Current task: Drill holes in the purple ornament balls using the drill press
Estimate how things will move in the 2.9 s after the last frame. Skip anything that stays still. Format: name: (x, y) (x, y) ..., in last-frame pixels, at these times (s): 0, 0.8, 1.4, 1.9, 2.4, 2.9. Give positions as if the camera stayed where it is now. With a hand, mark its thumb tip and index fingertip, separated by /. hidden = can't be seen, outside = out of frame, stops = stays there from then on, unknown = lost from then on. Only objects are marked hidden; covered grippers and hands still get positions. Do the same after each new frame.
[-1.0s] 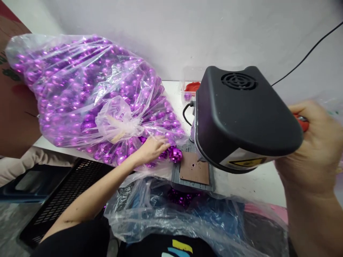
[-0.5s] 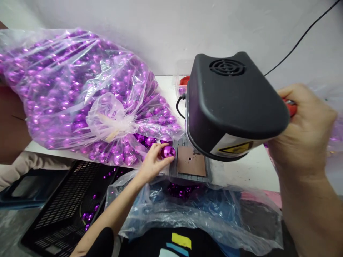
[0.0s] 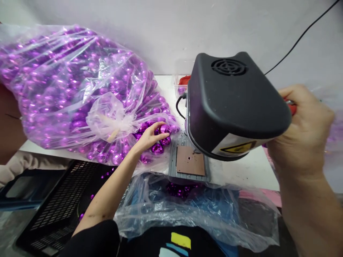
shiny purple ornament ball: (166, 156) (162, 165) (175, 161) (182, 154) (192, 158) (191, 157)
right hand: (256, 100)/(257, 107) (258, 99)/(258, 106) (257, 98)/(257, 106) (264, 94)/(257, 107) (261, 97)/(257, 107) (258, 98)/(256, 106)

